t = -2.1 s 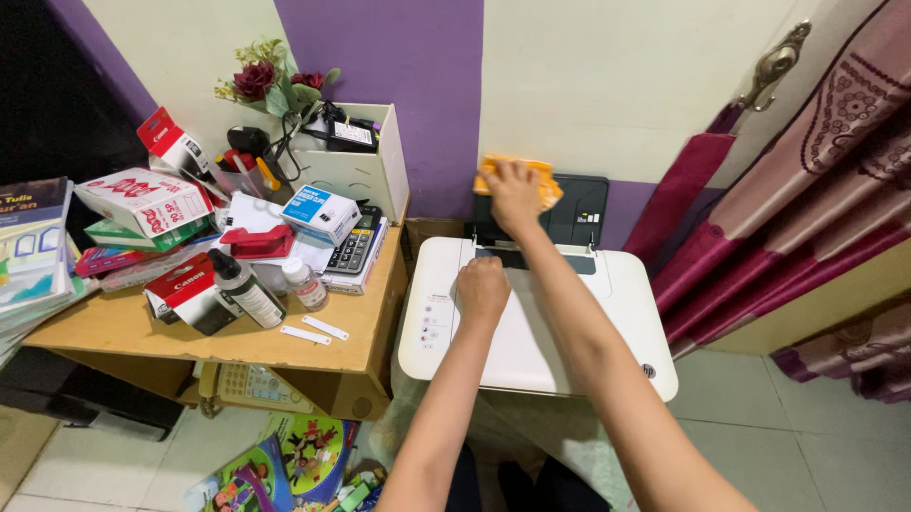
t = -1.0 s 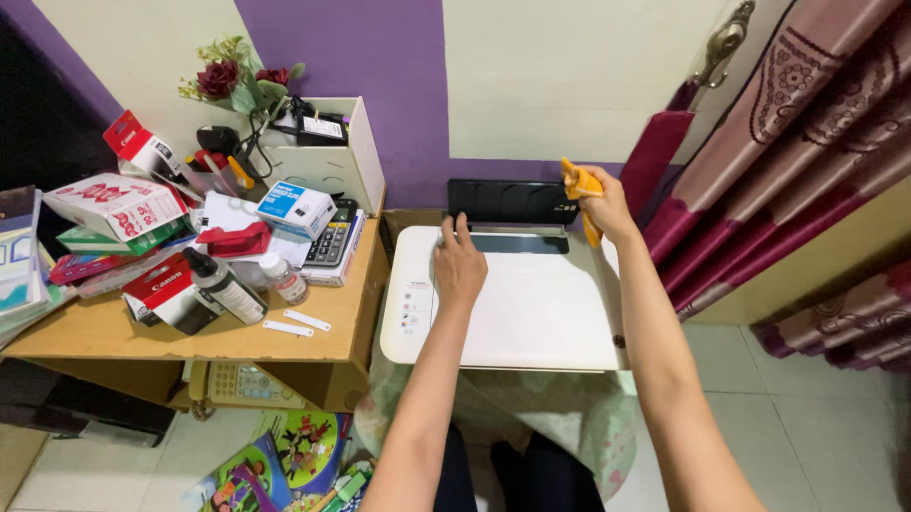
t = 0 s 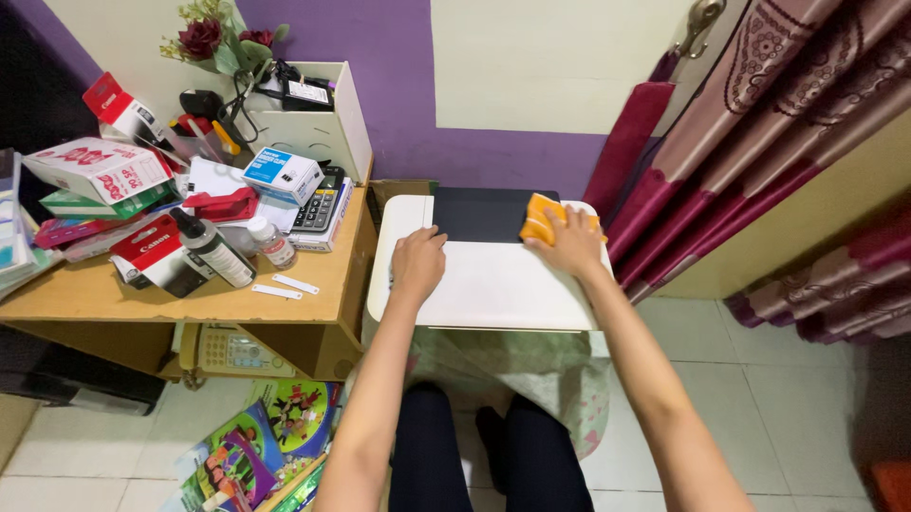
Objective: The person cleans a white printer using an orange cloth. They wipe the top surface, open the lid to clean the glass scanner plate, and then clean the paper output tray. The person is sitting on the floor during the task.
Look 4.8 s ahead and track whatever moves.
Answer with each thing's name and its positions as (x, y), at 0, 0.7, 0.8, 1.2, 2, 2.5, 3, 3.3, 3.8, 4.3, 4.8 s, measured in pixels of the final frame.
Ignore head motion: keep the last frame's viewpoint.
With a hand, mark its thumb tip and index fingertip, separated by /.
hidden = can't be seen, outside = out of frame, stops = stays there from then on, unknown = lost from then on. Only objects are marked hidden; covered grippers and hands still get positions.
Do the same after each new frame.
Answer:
orange cloth: (552, 222) (469, 208) (502, 207) (570, 203) (510, 180) (422, 185) (432, 193) (429, 217) (395, 188) (377, 214) (373, 283)
left hand: (438, 249)/(444, 237) (439, 252)/(433, 220) (441, 253)/(441, 231) (442, 251)/(441, 233) (443, 248)/(441, 230) (436, 250)/(436, 233) (436, 253)/(437, 239) (409, 268)/(407, 265) (377, 270)/(360, 251) (369, 275)/(333, 263) (324, 286)/(309, 274)
right hand: (526, 244)/(549, 208) (447, 226)/(453, 202) (476, 221)/(488, 197) (550, 211)/(571, 195) (494, 185)/(511, 182) (411, 194)/(423, 182) (422, 215)/(423, 192) (423, 246)/(421, 216) (382, 198)/(396, 185) (356, 244)/(369, 225) (368, 349)/(359, 322)

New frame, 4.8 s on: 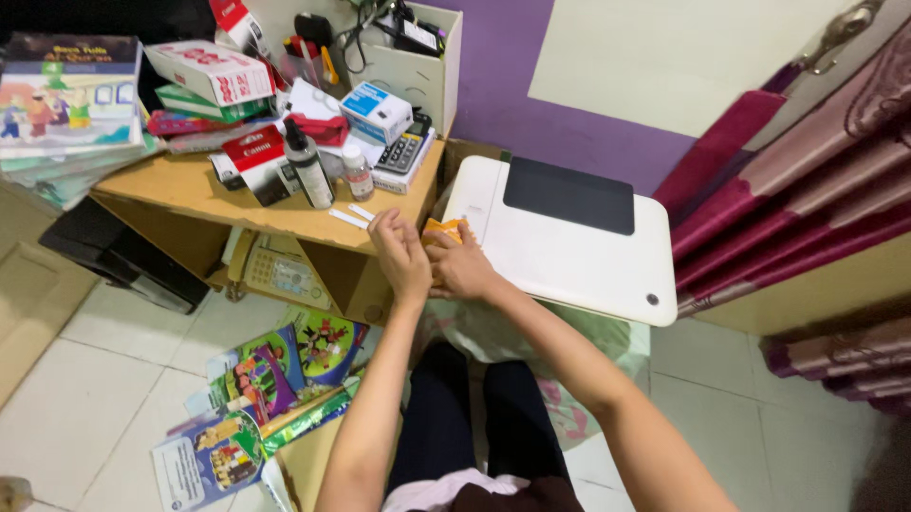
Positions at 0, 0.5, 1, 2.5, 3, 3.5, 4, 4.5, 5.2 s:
orange cloth: (446, 233) (548, 303) (587, 316) (637, 197) (625, 241) (627, 187) (627, 230) (625, 171) (512, 148)
left hand: (409, 224)/(395, 210) (505, 261)/(501, 244) (538, 261)/(513, 229) (569, 251)/(562, 216) (569, 248)/(561, 214) (571, 247)/(559, 211) (571, 248)/(560, 213) (540, 227)/(525, 196) (539, 224)/(525, 191)
right hand: (429, 294)/(425, 268) (544, 333)/(547, 313) (574, 345)/(585, 334) (615, 209)/(642, 189) (608, 266)/(623, 230) (609, 202)/(635, 181) (618, 252)/(632, 219) (608, 176)/(625, 177) (498, 152)/(516, 155)

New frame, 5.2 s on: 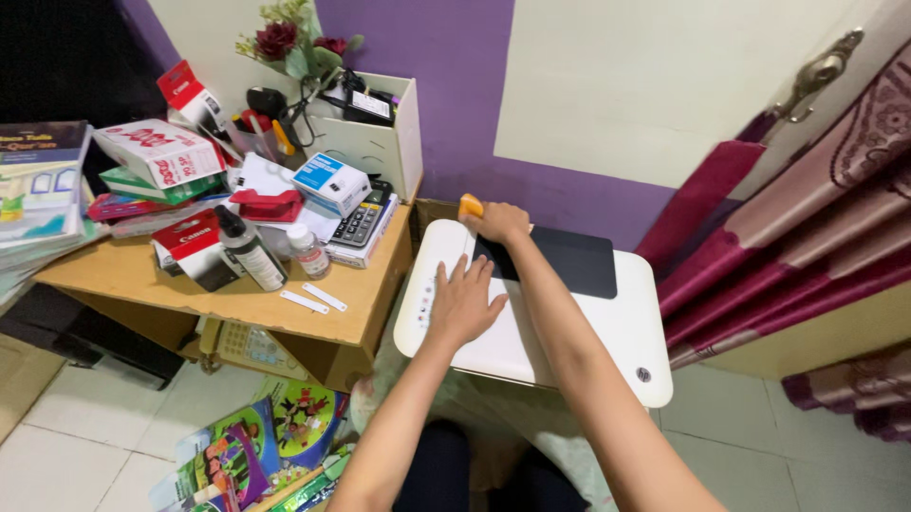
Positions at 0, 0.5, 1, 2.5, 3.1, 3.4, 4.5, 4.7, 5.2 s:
orange cloth: (475, 209) (463, 219) (460, 214) (627, 298) (621, 257) (615, 304) (476, 286) (469, 250) (424, 228)
left hand: (503, 297)/(486, 261) (503, 299)/(486, 264) (502, 297)/(486, 264) (499, 300)/(483, 273) (501, 300)/(481, 271) (473, 277)/(446, 249) (419, 298)/(410, 282) stops
right hand: (460, 216)/(482, 215) (462, 234)/(464, 218) (452, 225)/(464, 217) (613, 319)/(632, 294) (593, 268)/(618, 250) (590, 326)/(610, 300) (463, 315)/(473, 283) (455, 275)/(469, 242) (409, 246)/(422, 222)

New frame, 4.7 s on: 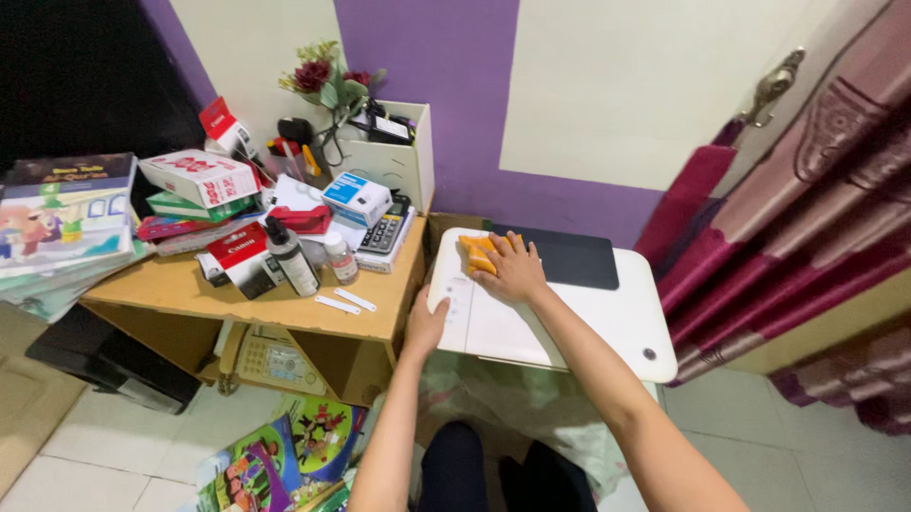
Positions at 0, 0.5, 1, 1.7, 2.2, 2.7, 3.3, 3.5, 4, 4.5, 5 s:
orange cloth: (485, 253) (443, 235) (438, 226) (432, 292) (456, 323) (592, 376) (532, 365) (562, 374) (604, 383) (640, 335) (628, 255)
left hand: (446, 300)/(431, 285) (445, 302)/(427, 290) (448, 303)/(418, 287) (407, 307)/(390, 290) (420, 324)/(407, 306) (488, 340)/(486, 325) (486, 334)/(492, 317) (490, 337)/(490, 318) (500, 339)/(493, 316) (505, 336)/(498, 310) (590, 341)/(574, 303)
right hand: (474, 275)/(485, 247) (430, 251)/(440, 230) (426, 236)/(448, 236) (422, 321)/(425, 305) (445, 361)/(428, 332) (601, 394)/(580, 368) (514, 378)/(496, 363) (550, 390)/(534, 374) (588, 412)/(578, 377) (621, 354)/(632, 324) (618, 268)/(622, 252)

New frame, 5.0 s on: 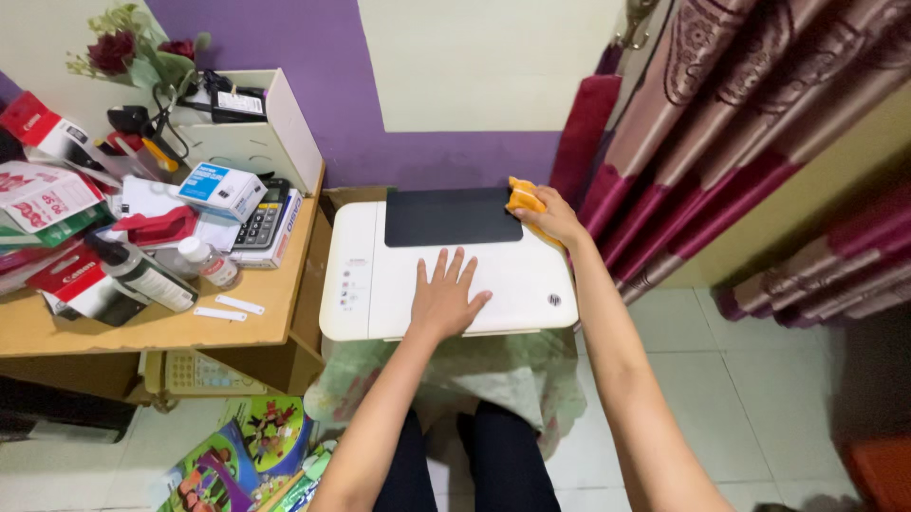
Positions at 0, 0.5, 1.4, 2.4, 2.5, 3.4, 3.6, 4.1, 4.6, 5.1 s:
orange cloth: (525, 198) (532, 198) (533, 206) (587, 298) (562, 292) (535, 272) (533, 266) (543, 248) (556, 272) (552, 316)
black printer paper tray flap: (453, 216) (453, 216) (453, 216) (453, 216) (453, 216) (465, 216) (463, 207) (435, 275) stops
left hand: (488, 294)/(472, 258) (486, 297)/(471, 260) (485, 288)/(464, 255) (486, 287)/(465, 254) (485, 286)/(464, 254) (448, 249)/(435, 236) (436, 234)/(424, 222) (412, 276)/(399, 243) (393, 348)/(382, 311) (399, 348)/(396, 337)
right hand: (517, 213)/(520, 194) (523, 208)/(522, 199) (523, 222)/(535, 203) (584, 306)/(572, 284) (557, 302)/(558, 278) (512, 293)/(527, 265) (511, 286)/(526, 257) (532, 270)/(547, 244) (550, 292)/(565, 268) (557, 355)/(554, 314)

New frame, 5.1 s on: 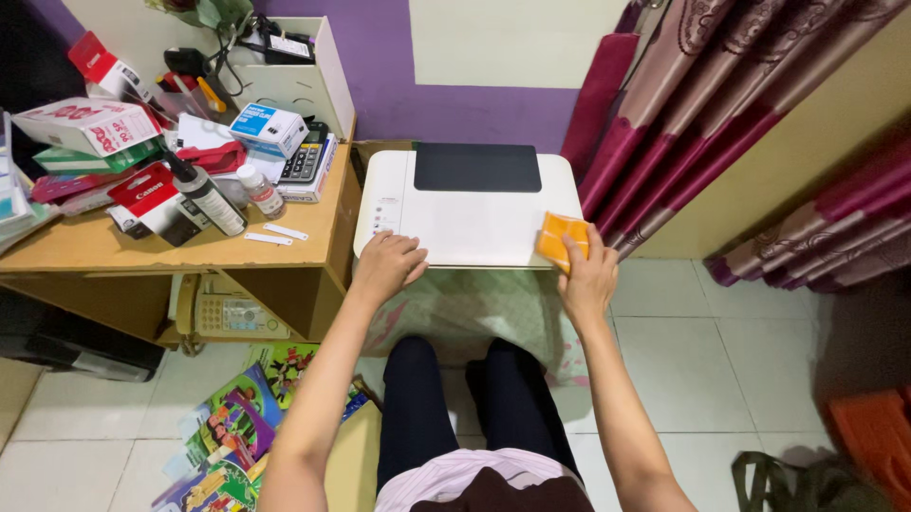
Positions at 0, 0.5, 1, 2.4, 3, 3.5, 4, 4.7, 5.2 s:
orange cloth: (564, 240) (518, 258) (520, 172) outside (535, 117) (513, 162) (429, 159) (427, 168) (423, 179)
white scanner lid: (488, 223) (492, 222) (496, 165) (497, 74) stops
left hand: (423, 264)/(421, 254) (429, 262)/(440, 251) (418, 194)/(405, 176) (412, 207)/(387, 183) (408, 207)/(385, 183) (393, 199)/(372, 182) (392, 200)/(373, 180) (379, 199)/(372, 182) (376, 198)/(370, 182)
right hand: (566, 277)/(566, 237) (530, 278)/(519, 253) (532, 178)/(523, 159) (529, 36)/outside (541, 132)/(535, 110) (490, 176)/(507, 145) (420, 172)/(413, 157) (420, 185)/(413, 166) (412, 201)/(408, 176)

